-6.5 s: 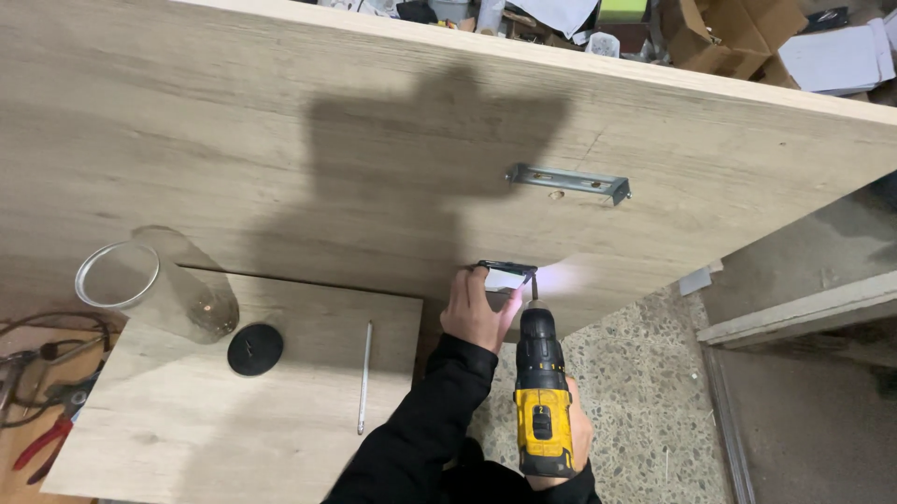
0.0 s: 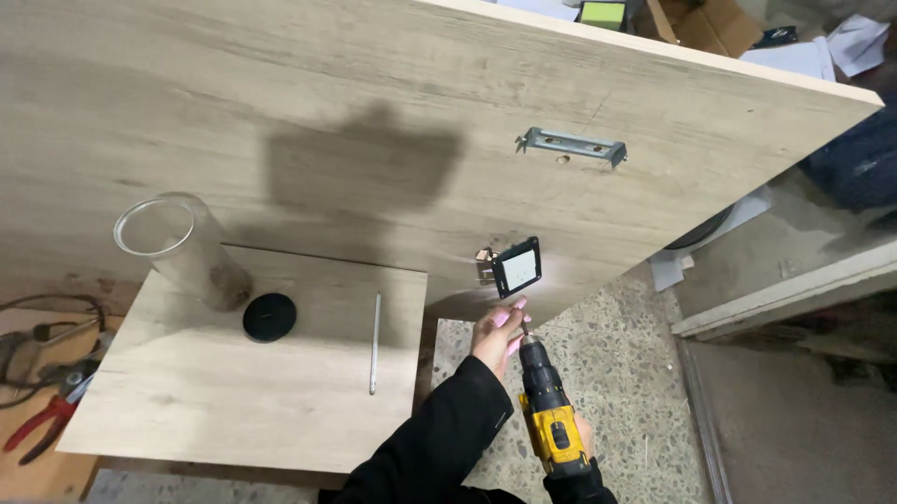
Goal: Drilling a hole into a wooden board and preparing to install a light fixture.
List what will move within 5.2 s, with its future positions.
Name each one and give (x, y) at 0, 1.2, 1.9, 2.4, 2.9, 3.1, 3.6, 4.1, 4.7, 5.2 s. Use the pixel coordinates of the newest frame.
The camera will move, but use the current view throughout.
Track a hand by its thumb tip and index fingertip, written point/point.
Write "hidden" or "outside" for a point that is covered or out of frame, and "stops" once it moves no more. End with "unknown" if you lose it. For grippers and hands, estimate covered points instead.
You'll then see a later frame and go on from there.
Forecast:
yellow and black cordless drill: (548, 406) (526, 367) (550, 374) (554, 370) (538, 355) (538, 354) (534, 345) (532, 342) (521, 345) (517, 346)
small black LED floodlight: (517, 267) (506, 255) stops
left hand: (516, 312)/(514, 318) (493, 279)/(495, 275) (488, 269)/(490, 268) (487, 273)/(490, 271) (479, 272)/(481, 271) (478, 272)/(481, 270) (475, 272)/(479, 271) stops
right hand: (553, 404)/(550, 388) (522, 373)/(527, 352) (551, 377)/(550, 358) (557, 367)/(551, 352) (537, 359)/(534, 344) (533, 360)/(535, 340) (531, 370)/(535, 346) (527, 360)/(533, 337) (515, 355)/(524, 333) (509, 355)/(522, 337)

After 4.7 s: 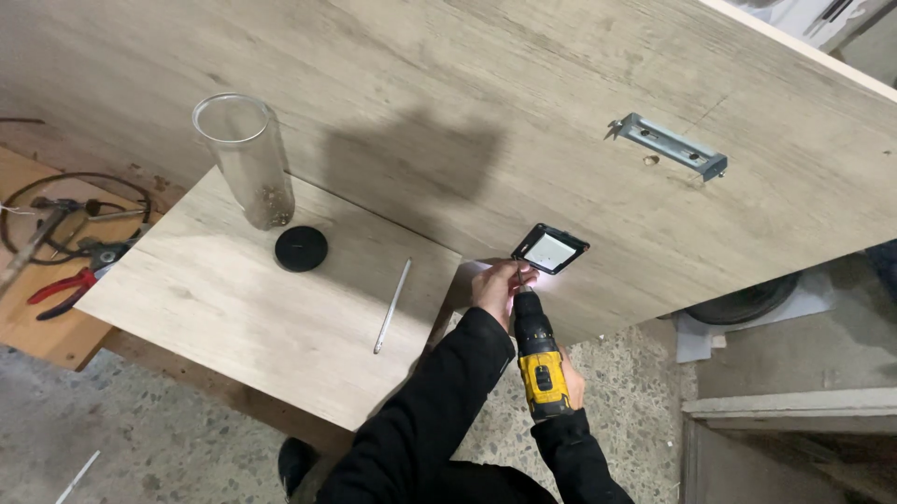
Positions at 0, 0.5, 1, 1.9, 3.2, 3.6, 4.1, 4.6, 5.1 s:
yellow and black cordless drill: (538, 353) (535, 352) (533, 350) (517, 358) (512, 354) (511, 354) (508, 351) stops
right hand: (530, 361)/(545, 342) (524, 358)/(542, 344) (522, 359)/(539, 342) (511, 364)/(522, 352) (500, 363)/(518, 350) (497, 361)/(517, 350) (495, 366)/(521, 348) stops

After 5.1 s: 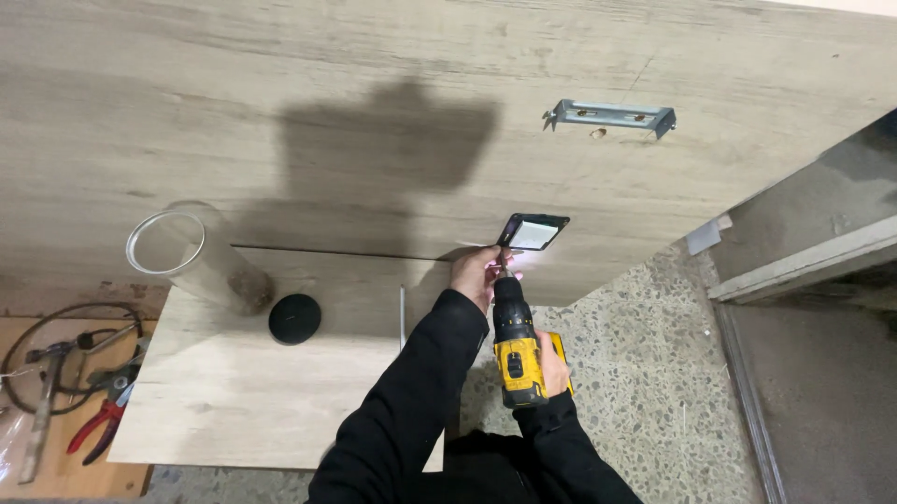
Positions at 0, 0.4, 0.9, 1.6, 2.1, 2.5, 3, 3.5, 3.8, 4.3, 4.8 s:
left hand: (494, 249)/(502, 251) (496, 250)/(506, 253) (495, 251)/(506, 256) (493, 251)/(505, 255) (493, 249)/(506, 253) (490, 256)/(493, 259) (589, 34)/outside (547, 13)/outside (543, 8)/outside (545, 1)/outside (546, 0)/outside
right hand: (510, 352)/(531, 329) (509, 354)/(528, 330) (507, 358)/(529, 333) (510, 360)/(527, 332) (509, 358)/(528, 331) (515, 352)/(528, 328) (515, 349)/(528, 325) (535, 345)/(545, 325) (538, 348)/(549, 328) (517, 354)/(529, 332) (519, 338)/(529, 319)

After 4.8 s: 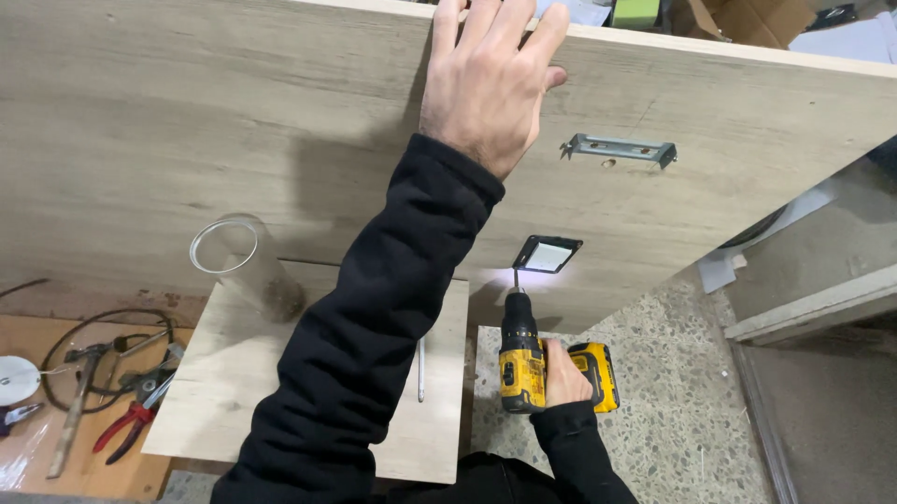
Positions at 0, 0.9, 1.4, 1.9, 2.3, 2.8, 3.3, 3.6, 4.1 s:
yellow and black cordless drill: (524, 353) (569, 340) (589, 334) stops
left hand: (559, 62)/(555, 8) (560, 68)/(563, 2) (560, 85)/outside (559, 88)/outside (558, 89)/outside (554, 90)/(570, 1) stops

